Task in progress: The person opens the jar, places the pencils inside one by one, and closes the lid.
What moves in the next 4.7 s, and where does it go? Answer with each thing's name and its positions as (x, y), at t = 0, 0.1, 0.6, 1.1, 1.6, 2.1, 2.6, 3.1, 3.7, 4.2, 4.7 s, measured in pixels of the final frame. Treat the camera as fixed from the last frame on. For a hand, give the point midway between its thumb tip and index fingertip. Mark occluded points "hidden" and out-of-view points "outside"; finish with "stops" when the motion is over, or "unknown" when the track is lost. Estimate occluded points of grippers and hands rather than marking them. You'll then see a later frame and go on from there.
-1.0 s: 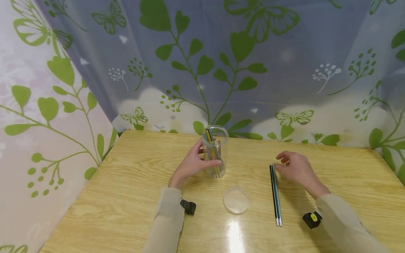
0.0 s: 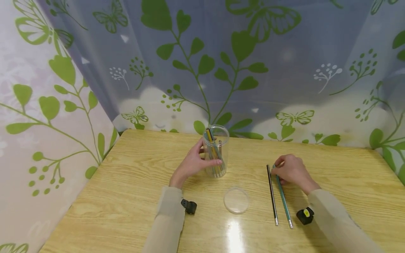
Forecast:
teal pencil: (283, 196) (284, 196) (289, 189) (292, 178) (290, 163) (287, 150) (285, 140) (278, 123) (268, 114) (251, 115) (238, 123)
right hand: (270, 167) (271, 166) (280, 157) (289, 147) (295, 141) (298, 133) (299, 124) (296, 108) (290, 100) (269, 103) (253, 110)

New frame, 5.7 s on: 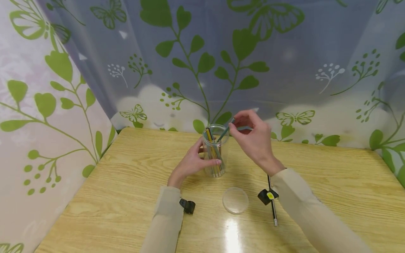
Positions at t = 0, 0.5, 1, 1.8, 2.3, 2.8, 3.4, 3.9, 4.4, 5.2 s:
teal pencil: (221, 137) (218, 142) (217, 146) (217, 148) (218, 149) (218, 150) (215, 153) (214, 153) hidden hidden
right hand: (231, 123) (227, 127) (226, 130) (226, 134) (232, 131) (225, 133) (222, 139) (226, 136) (252, 147) (265, 169)

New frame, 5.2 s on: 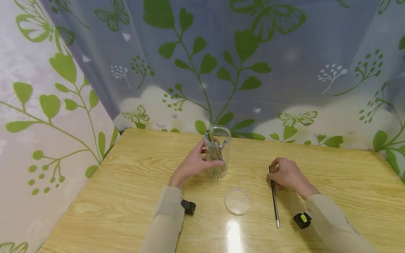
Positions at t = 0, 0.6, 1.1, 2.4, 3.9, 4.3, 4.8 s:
black pencil: (274, 196) (276, 189) (279, 169) (279, 126) (233, 126) (226, 133) (221, 140)
right hand: (267, 169) (272, 159) (284, 142) (301, 112) (246, 113) (236, 119) (231, 126)

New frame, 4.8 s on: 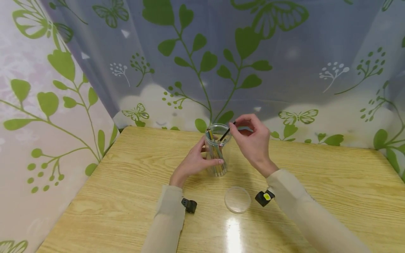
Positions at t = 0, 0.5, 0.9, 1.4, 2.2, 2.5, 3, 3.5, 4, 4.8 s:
black pencil: (221, 138) (219, 146) (219, 150) (220, 150) (220, 150) (220, 150) (220, 150) (220, 150) (220, 150) hidden
clear round plastic lid: (238, 200) (238, 200) (238, 200) (238, 200) (238, 200) (238, 200) (238, 200) (242, 202) (254, 172) (236, 135)
right hand: (231, 124) (228, 131) (230, 132) (243, 134) (246, 157) (241, 181) (238, 200) (240, 202) (251, 173) (238, 141)

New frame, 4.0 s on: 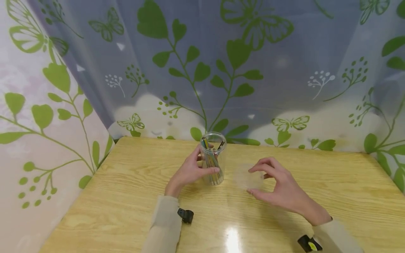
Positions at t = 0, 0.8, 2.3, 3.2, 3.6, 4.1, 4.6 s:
clear round plastic lid: (249, 179) (230, 142) (214, 141) stops
right hand: (247, 179) (233, 147) (217, 146) stops

